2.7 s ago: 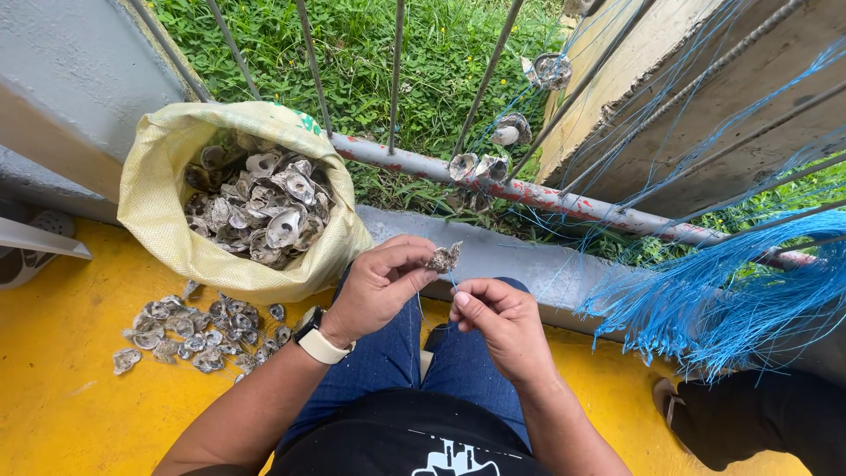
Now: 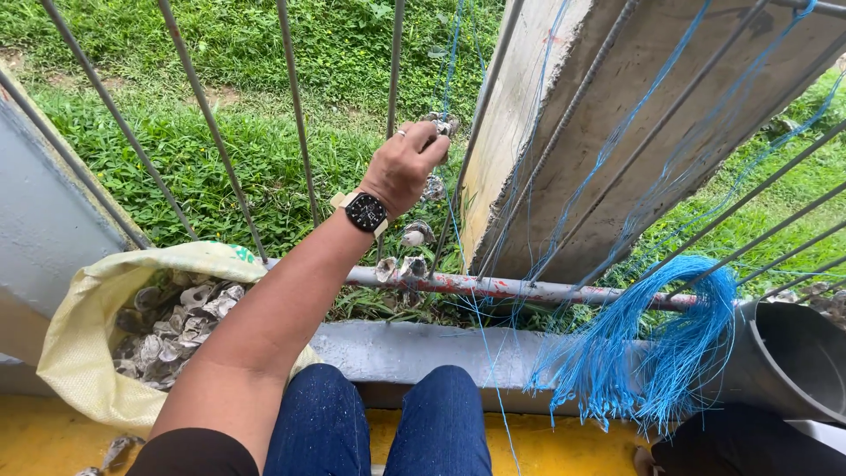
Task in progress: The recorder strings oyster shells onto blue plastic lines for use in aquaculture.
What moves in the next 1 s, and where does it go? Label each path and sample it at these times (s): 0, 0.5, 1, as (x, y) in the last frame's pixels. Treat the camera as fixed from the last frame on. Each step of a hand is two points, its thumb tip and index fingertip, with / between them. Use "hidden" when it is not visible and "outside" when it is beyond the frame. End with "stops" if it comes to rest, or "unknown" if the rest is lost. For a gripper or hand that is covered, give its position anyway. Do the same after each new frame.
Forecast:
grey oyster shell: (443, 127) (443, 129) (443, 144)
left hand: (438, 147)/(438, 144) (439, 148)/(446, 127) (436, 137)/(441, 130)

